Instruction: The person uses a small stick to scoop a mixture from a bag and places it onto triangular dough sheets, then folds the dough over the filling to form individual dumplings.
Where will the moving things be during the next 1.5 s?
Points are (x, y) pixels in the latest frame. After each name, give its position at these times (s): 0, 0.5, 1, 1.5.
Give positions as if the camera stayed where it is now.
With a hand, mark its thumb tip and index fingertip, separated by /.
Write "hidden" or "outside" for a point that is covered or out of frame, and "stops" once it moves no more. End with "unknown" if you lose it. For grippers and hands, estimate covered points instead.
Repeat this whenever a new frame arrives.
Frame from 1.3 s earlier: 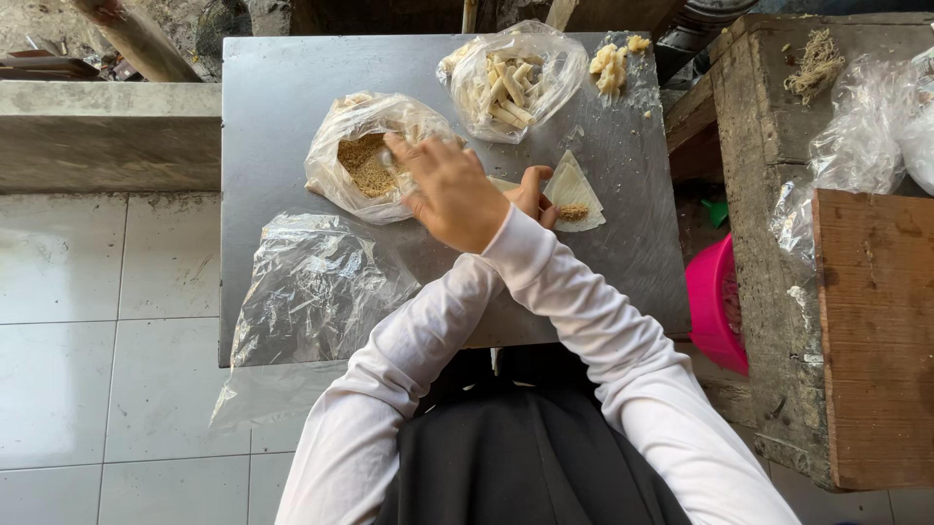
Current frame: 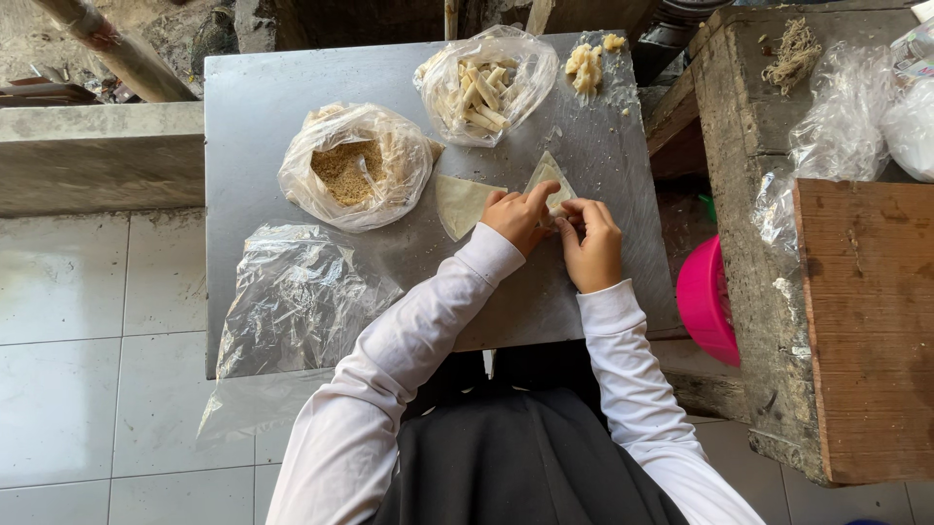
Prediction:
left hand: (549, 228)/(555, 187) (542, 216)/(564, 197) stops

